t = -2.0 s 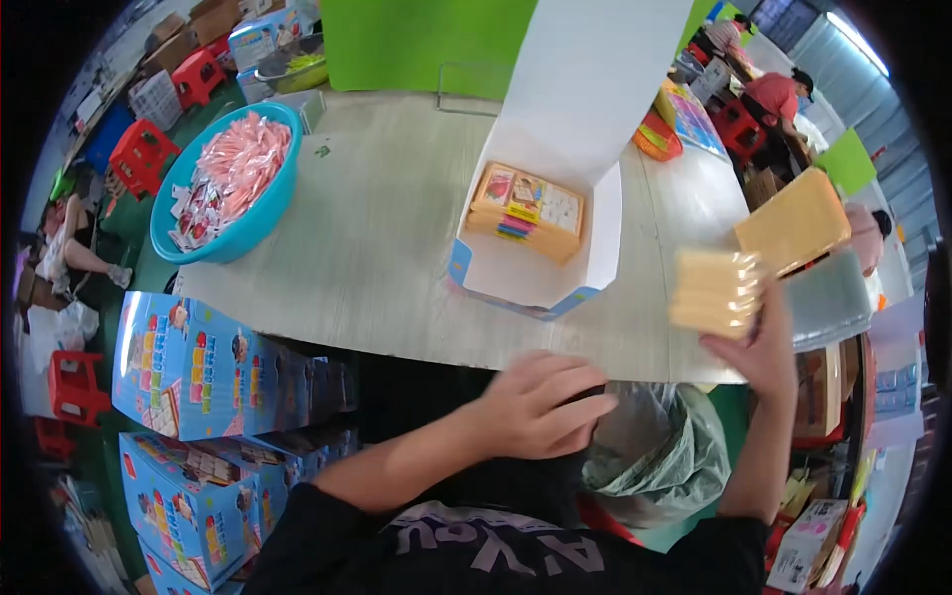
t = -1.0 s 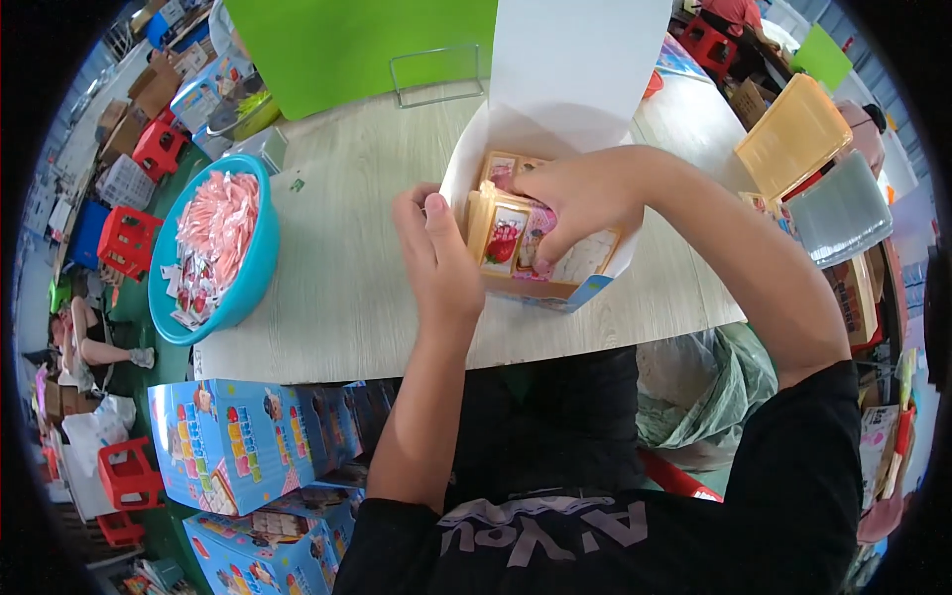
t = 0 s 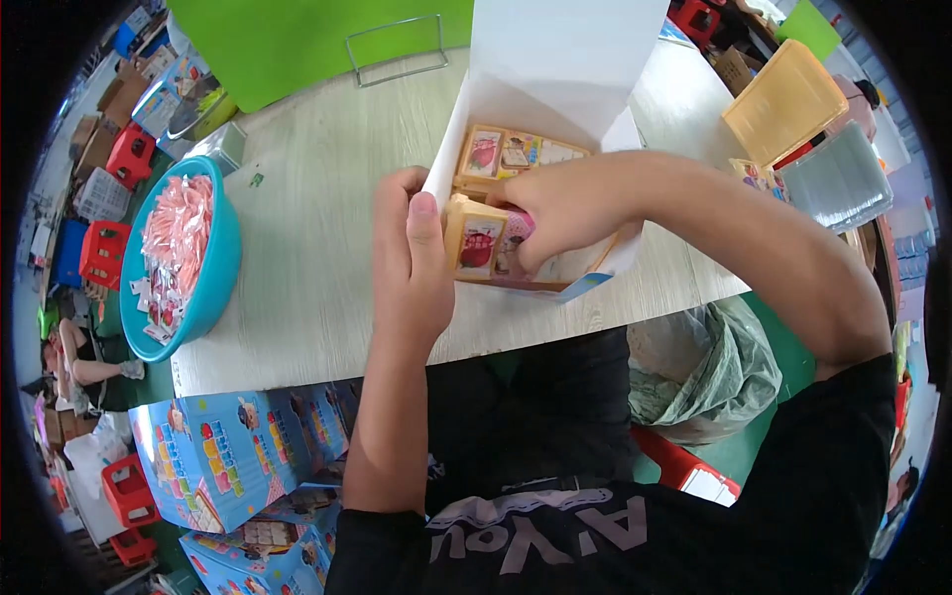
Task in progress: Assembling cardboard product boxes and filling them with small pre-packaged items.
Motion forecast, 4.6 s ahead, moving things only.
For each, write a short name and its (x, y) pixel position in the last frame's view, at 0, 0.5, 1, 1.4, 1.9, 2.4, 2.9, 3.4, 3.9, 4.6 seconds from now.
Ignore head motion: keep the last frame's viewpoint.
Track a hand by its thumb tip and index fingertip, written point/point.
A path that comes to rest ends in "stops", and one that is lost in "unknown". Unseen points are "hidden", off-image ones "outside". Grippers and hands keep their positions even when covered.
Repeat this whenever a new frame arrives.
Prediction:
blue cardboard display box with white lid: (535, 205) (535, 205) (548, 228) (559, 244) (557, 238) (557, 238) (558, 246) (552, 246) (563, 240) (580, 257)
stack of yellow snack packs: (521, 158) (521, 158) (521, 158) (521, 158) (521, 158) (521, 158) (521, 158) (521, 158) (585, 209) (573, 207)
stack of yellow snack packs: (518, 242) (522, 254) (532, 265) (541, 280) (538, 283) (536, 275) (521, 279) (531, 287) (528, 276) (552, 276)
left hand: (416, 193)/(433, 180) (403, 202)/(428, 186) (473, 243)/(439, 211) (496, 255)/(440, 224) (483, 295)/(423, 268) (537, 307)/(541, 283) (538, 310)/(536, 276) (557, 310)/(546, 249) (546, 315)/(535, 277) (570, 324)/(557, 284)
right hand: (532, 268)/(513, 218) (505, 278)/(503, 242) (510, 286)/(508, 273) (518, 296)/(508, 297) (506, 296)/(506, 299) (529, 275)/(535, 265) (564, 313)/(550, 282) (590, 333)/(578, 271) (548, 334)/(566, 281) (555, 323)/(582, 267)

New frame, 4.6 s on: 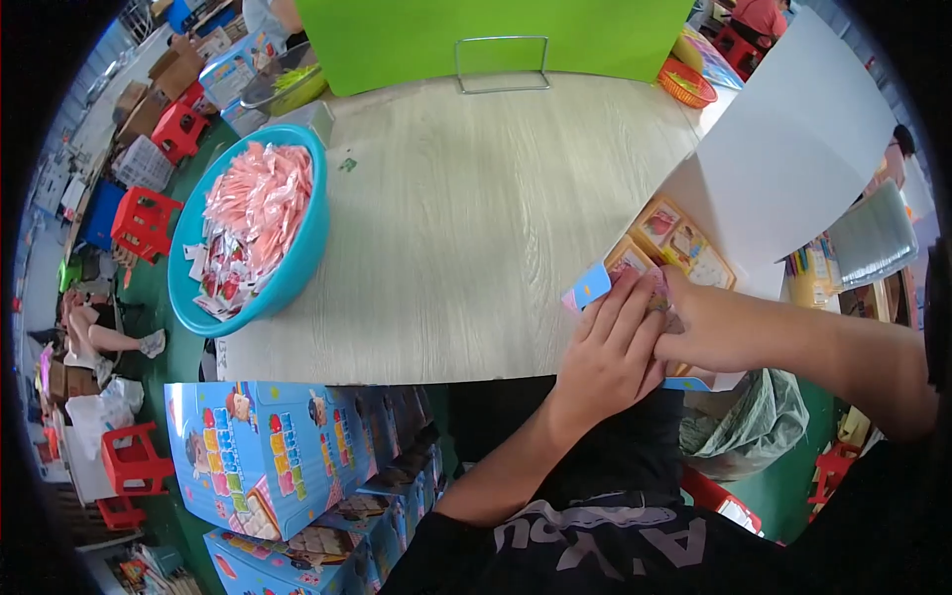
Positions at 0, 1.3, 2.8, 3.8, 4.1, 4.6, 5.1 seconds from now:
blue cardboard display box with white lid: (677, 290) (651, 270) (630, 208) (630, 208) (630, 208) (630, 208) (633, 231)
stack of yellow snack packs: (683, 245) (673, 239) (651, 187) (651, 187) (651, 187) (651, 187) hidden
stack of yellow snack packs: (654, 305) (640, 305) (635, 244) stops
stack of yellow snack packs: (813, 272) (813, 272) (794, 306) (740, 295) (730, 289) (780, 282) (646, 174)
left hand: (661, 350)/(655, 312) (633, 322)/(630, 288) (792, 285)/(764, 266) (704, 331)/(696, 265) (710, 325)/(695, 263) (707, 373)/(712, 310) (550, 182)/(553, 169)
right hand: (657, 347)/(671, 299) (686, 275)/(674, 263) (803, 325)/(792, 322) (752, 334)/(769, 270) (738, 324)/(743, 261) (778, 320)/(799, 253) (663, 199)/(637, 128)

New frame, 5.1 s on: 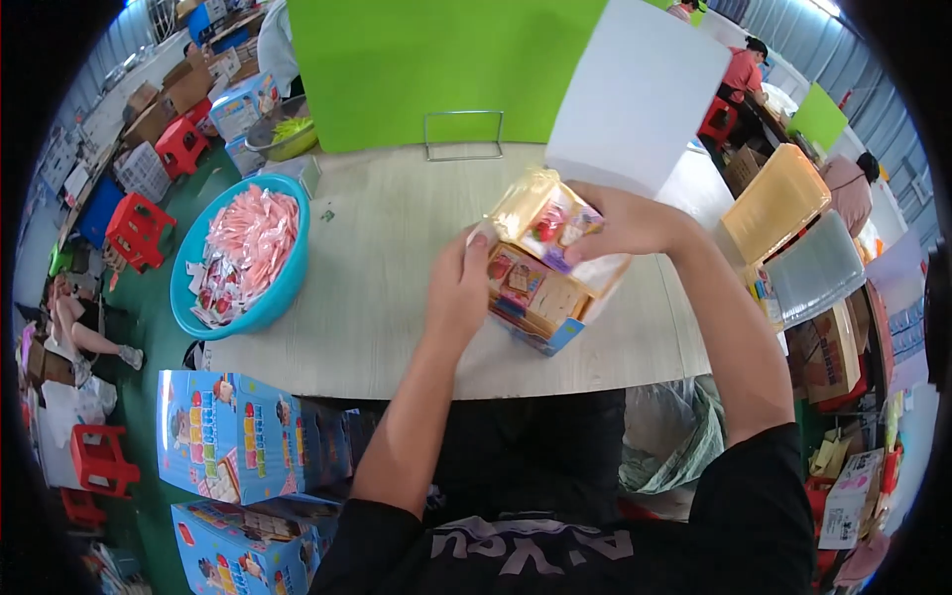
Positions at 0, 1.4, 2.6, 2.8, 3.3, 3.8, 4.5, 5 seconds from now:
blue cardboard display box with white lid: (547, 275) (553, 270) (555, 253) (553, 252) (553, 254) (588, 254) (566, 245) (566, 245)
stack of yellow snack packs: (533, 292) (533, 292) (533, 292) (533, 292) (533, 292) (559, 291) (554, 280) (554, 280)
stack of yellow snack packs: (553, 228) (556, 221) (568, 224) (568, 224) (568, 224) (590, 221) (574, 219) (574, 219)
stack of yellow snack packs: (763, 295) (763, 295) (754, 302) (750, 305) (751, 309) (743, 318) (647, 336) (651, 325)
left hand: (479, 235)/(487, 225) (487, 237)/(494, 228) (465, 243)/(476, 239) (468, 248)/(485, 242) (471, 247)/(488, 241) (506, 253)/(500, 240) (571, 351)/(555, 319) (625, 403)/(621, 391)
right hand: (564, 247)/(554, 189) (558, 245)/(551, 188) (746, 300)/(765, 289) (742, 309)/(766, 287) (737, 317)/(769, 289) (725, 340)/(743, 293) (653, 370)/(687, 298) (658, 351)/(685, 290)

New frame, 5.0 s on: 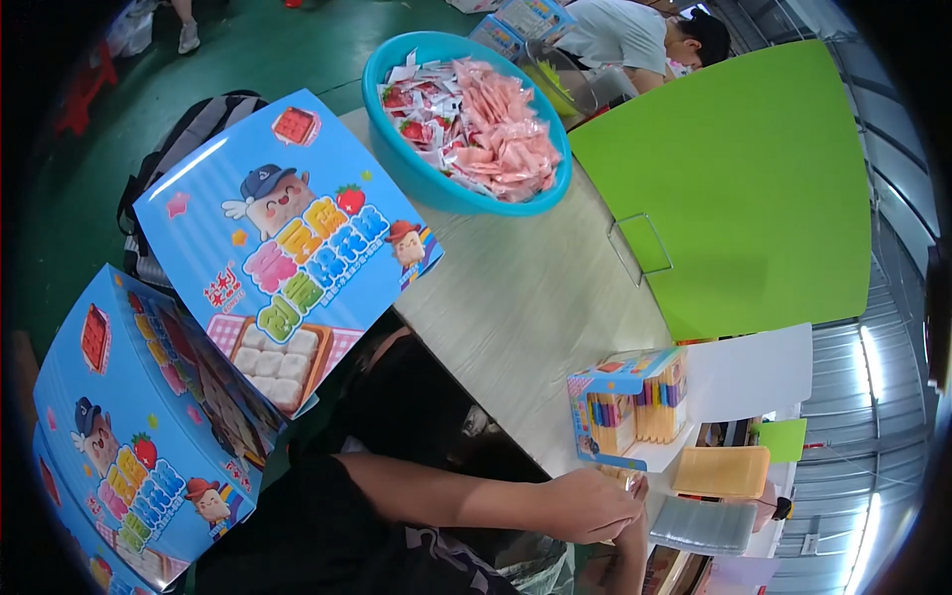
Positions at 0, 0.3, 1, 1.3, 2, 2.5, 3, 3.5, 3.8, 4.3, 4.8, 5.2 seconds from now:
stack of yellow snack packs: (625, 483) (619, 491) (600, 482) (584, 484) (582, 464) (590, 441) (585, 444) (561, 443) (557, 446) (571, 433) (577, 428) (579, 427)
left hand: (619, 526)/(617, 517) (604, 504)/(602, 494) (578, 471)/(585, 458) (580, 470)/(582, 455) (584, 473)/(585, 412) (597, 451)/(588, 416) (586, 452)/(577, 418) (554, 438)/(558, 396) (546, 442)/(560, 393) (540, 446)/(583, 388) (558, 442)/(591, 383) (560, 446)/(593, 386)
right hand: (601, 499)/(643, 476) (593, 505)/(639, 478) (572, 511)/(620, 476) (561, 516)/(606, 473) (554, 500)/(600, 451) (558, 469)/(612, 425) (556, 471)/(605, 428) (562, 474)/(604, 432) (571, 474)/(594, 436) (565, 469)/(602, 425) (561, 460)/(596, 406) (555, 452)/(594, 400)

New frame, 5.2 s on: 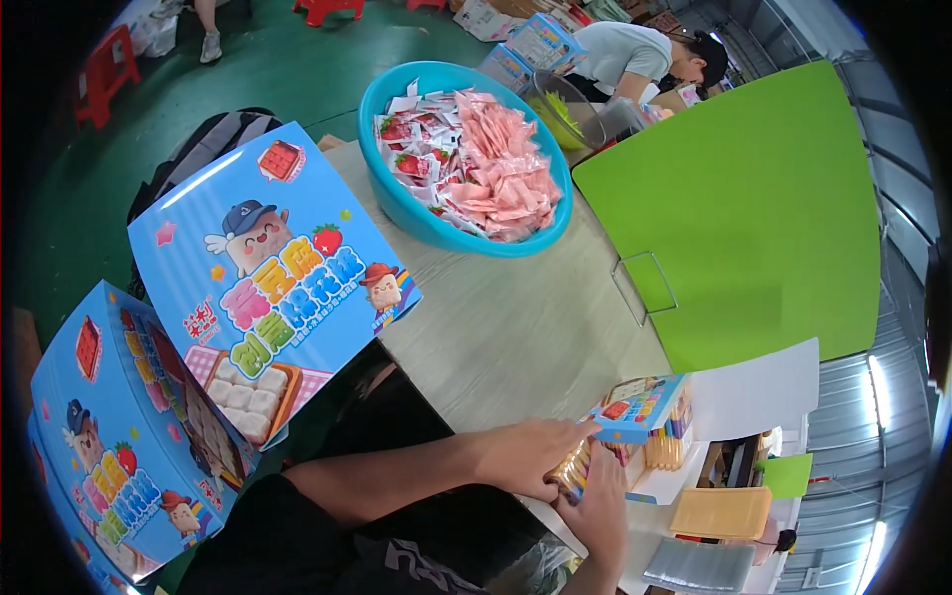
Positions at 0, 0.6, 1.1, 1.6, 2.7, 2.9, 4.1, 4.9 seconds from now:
blue cardboard display box with white lid: (647, 428) (647, 428) (647, 428) (632, 444) (650, 449) (648, 448) (649, 448) (640, 447)
stack of yellow snack packs: (577, 469) (573, 471) (632, 509) (690, 428) (663, 449) (663, 451) (646, 448) (643, 456)
left hand: (557, 486)/(594, 425) (549, 493)/(590, 429) (548, 494)/(592, 408) (632, 409)/(628, 388) (645, 419)/(635, 403) (649, 429)/(637, 412) (634, 429)/(631, 407) (623, 411)/(622, 401)
right hand: (553, 492)/(594, 440) (549, 494)/(585, 445) (622, 522)/(676, 482) (668, 450)/(723, 408) (654, 476)/(664, 438) (651, 478)/(663, 440) (645, 460)/(658, 422) (650, 452)/(653, 437)

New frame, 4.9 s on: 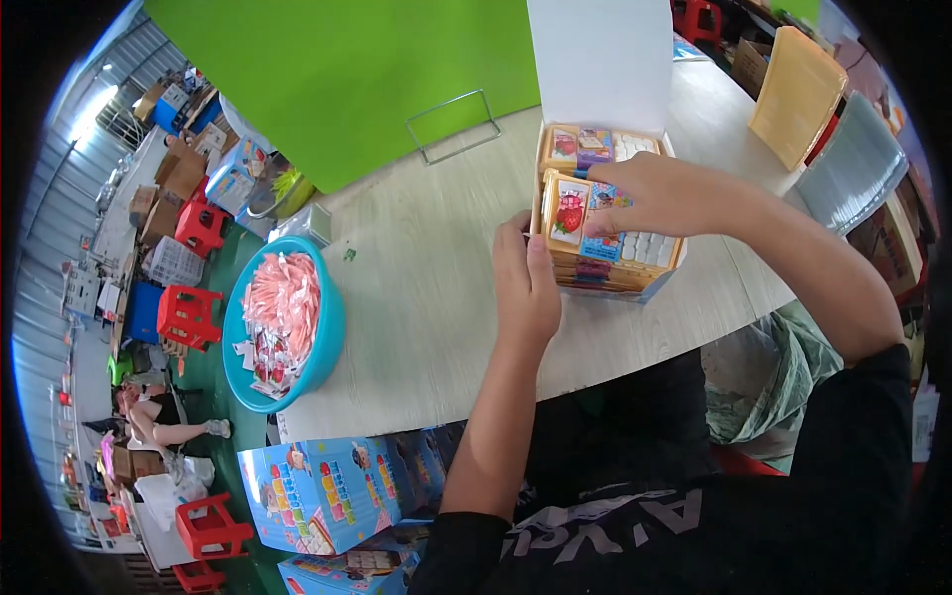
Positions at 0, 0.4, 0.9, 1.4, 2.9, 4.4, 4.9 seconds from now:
blue cardboard display box with white lid: (607, 216) (610, 220) (610, 217) (609, 217) (600, 225) (630, 218) (645, 221)
stack of yellow snack packs: (607, 226) (601, 230) (607, 232) (604, 230) (608, 227) (646, 253) (646, 253)
left hand: (533, 237)/(537, 220) (538, 237)/(539, 221) (586, 260)/(536, 209) (597, 273)/(536, 204) (594, 274)/(543, 212) (626, 258)/(589, 197) (612, 243)/(592, 198)
right hand: (588, 230)/(603, 192) (593, 212)/(592, 180) (588, 203)/(576, 176) (585, 217)/(589, 182) (597, 202)/(573, 156) (592, 195)/(561, 166) (597, 213)/(556, 167)

